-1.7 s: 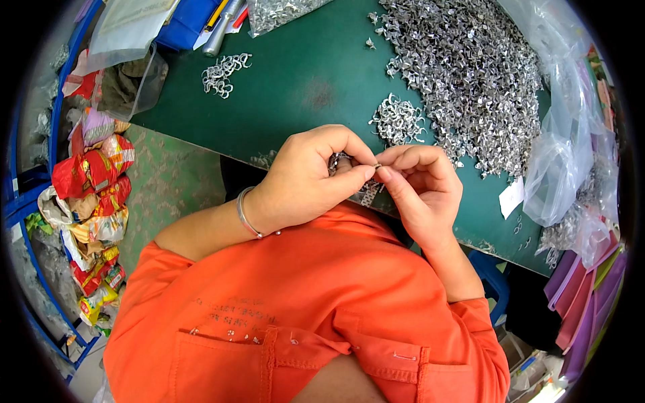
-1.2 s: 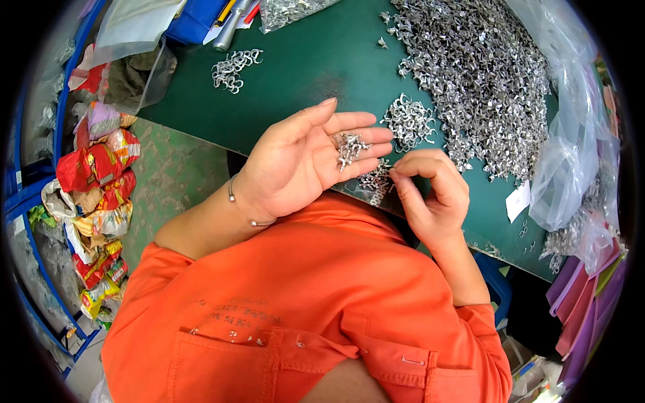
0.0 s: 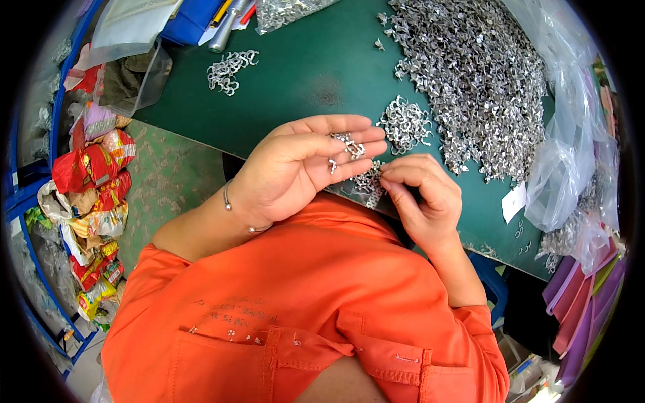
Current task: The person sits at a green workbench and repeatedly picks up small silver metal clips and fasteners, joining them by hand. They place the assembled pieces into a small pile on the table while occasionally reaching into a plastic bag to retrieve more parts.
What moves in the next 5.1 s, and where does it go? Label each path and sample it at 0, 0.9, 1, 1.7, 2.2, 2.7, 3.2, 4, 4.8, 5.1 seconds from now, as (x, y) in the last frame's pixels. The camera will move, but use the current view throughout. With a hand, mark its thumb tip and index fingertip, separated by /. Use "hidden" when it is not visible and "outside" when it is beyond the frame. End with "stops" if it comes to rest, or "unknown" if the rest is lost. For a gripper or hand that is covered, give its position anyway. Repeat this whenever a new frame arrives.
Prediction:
handful of small silver metal clips: (348, 147) (346, 153) (339, 150) (332, 146) (334, 152) (327, 148) (333, 152) (353, 139) (333, 125) (339, 135)
small silver metal clip: hidden (410, 159) (410, 163) (389, 177) hidden hidden hidden hidden hidden hidden
small silver metal clip: hidden hidden hidden hidden hidden hidden hidden (352, 161) (386, 166) (375, 170)
left hand: (338, 140)/(369, 122) (358, 154)/(372, 143) (357, 152)/(370, 145) (355, 151)/(363, 149) (364, 160)/(372, 153) (358, 156)/(363, 150) (363, 159)/(368, 156) (307, 85)/(381, 107) (338, 121)/(360, 100) (333, 120)/(356, 104)
right hand: (386, 180)/(389, 177) (410, 162)/(408, 152) (412, 164)/(408, 152) (390, 183)/(397, 178) (375, 172)/(380, 162) (386, 173)/(406, 168) (373, 176)/(390, 162) (359, 172)/(361, 160) (378, 170)/(399, 164) (376, 174)/(386, 169)

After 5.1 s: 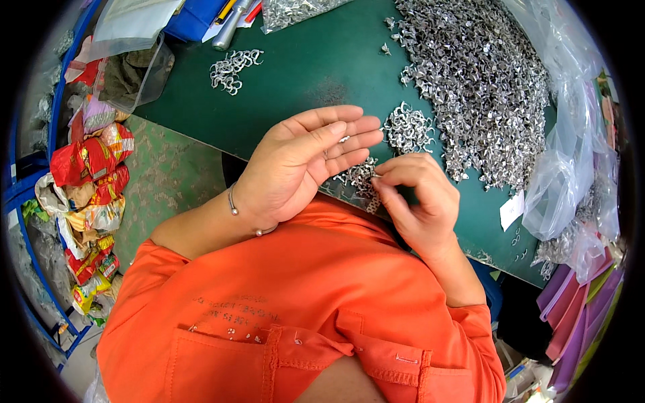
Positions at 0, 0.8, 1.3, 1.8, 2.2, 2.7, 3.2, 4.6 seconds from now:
handful of small silver metal clips: (342, 139) (352, 152) (344, 136) (349, 149) (358, 153) (334, 145) (356, 145) (343, 143)
small silver metal clip: hidden hidden hidden hidden (369, 157) (389, 164) (377, 170) hidden
left hand: (336, 124)/(360, 108) (358, 155)/(377, 137) (343, 128)/(361, 124) (337, 126)/(367, 127) (351, 142)/(375, 138) (351, 147)/(364, 140) (345, 133)/(364, 136) (334, 133)/(364, 118)
right hand: (377, 180)/(388, 175) (389, 159)/(395, 152) (392, 174)/(403, 168) (385, 172)/(389, 165) (376, 161)/(381, 152) (389, 167)/(402, 159) (383, 170)/(387, 166) (379, 166)/(382, 160)

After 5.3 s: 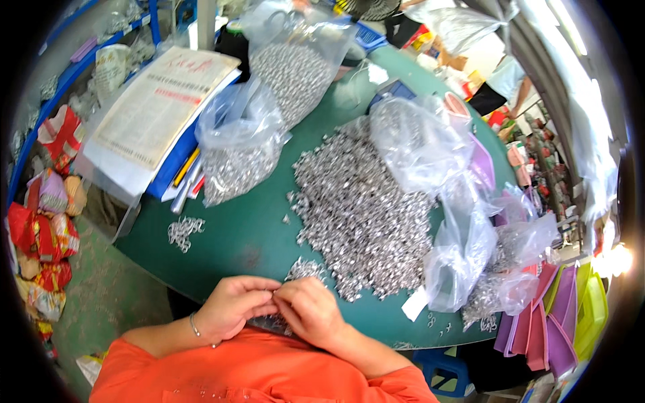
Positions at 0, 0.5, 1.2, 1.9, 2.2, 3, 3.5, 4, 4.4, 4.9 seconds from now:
handful of small silver metal clips: hidden hidden hidden (255, 283) (256, 279) (271, 290) (263, 289) (271, 291) (278, 293) (266, 292)
small silver metal clip: hidden hidden hidden hidden hidden (281, 293) (295, 297) (288, 303) hidden hidden
left hand: (267, 294)/(278, 286) (273, 296)/(277, 296) (273, 301)/(276, 299) (264, 290)/(271, 273) (258, 285)/(269, 266) (269, 292)/(280, 275) (265, 290)/(274, 281) (262, 285)/(273, 280) (270, 291)/(281, 281) (273, 293)/(279, 287)
right hand: (280, 298)/(280, 294) (283, 303)/(284, 298) (282, 303)/(286, 298) (288, 305)/(299, 288) (292, 306)/(302, 296) (285, 296)/(288, 293) (296, 300)/(306, 289) (293, 306)/(298, 299) (282, 302)/(283, 290) (295, 296)/(295, 291)

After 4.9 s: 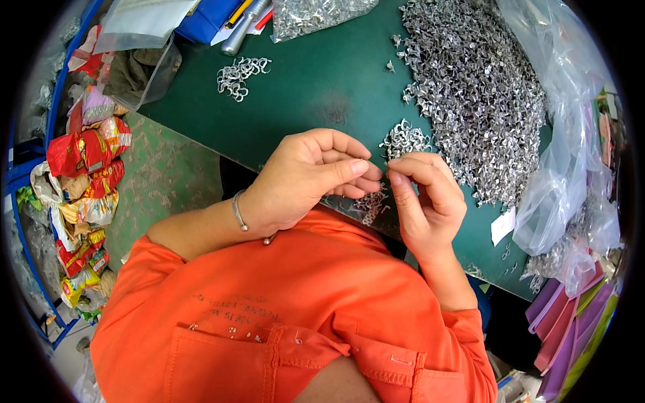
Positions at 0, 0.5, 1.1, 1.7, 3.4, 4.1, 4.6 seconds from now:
handful of small silver metal clips: (350, 162) (333, 159) (334, 160) (362, 165) hidden hidden hidden
small silver metal hook clip: hidden hidden hidden (362, 165) (367, 176) (368, 183) (368, 183)
left hand: (360, 164)/(369, 158) (356, 172)/(359, 156) (359, 178)/(363, 151) (337, 126)/(377, 123) (356, 176)/(359, 151) (354, 184)/(360, 155) (354, 182)/(361, 155)
right hand: (389, 174)/(393, 166) (388, 180)/(410, 167) (373, 184)/(377, 176) (368, 174)/(373, 160) (382, 183)/(382, 177) (373, 187)/(387, 189) (376, 201)/(384, 197)

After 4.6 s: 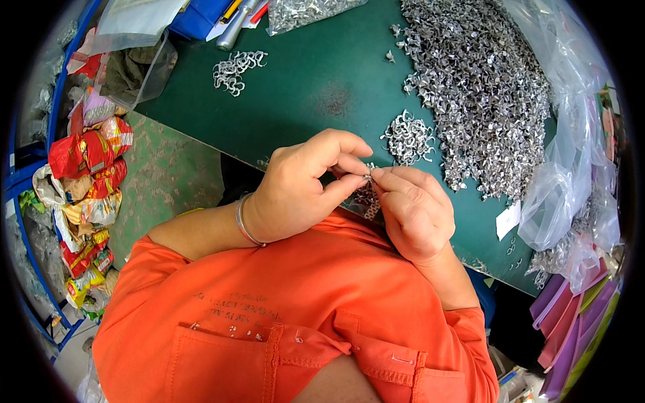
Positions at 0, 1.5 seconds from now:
left hand: (355, 176)/(361, 148) (309, 131)/(300, 129)

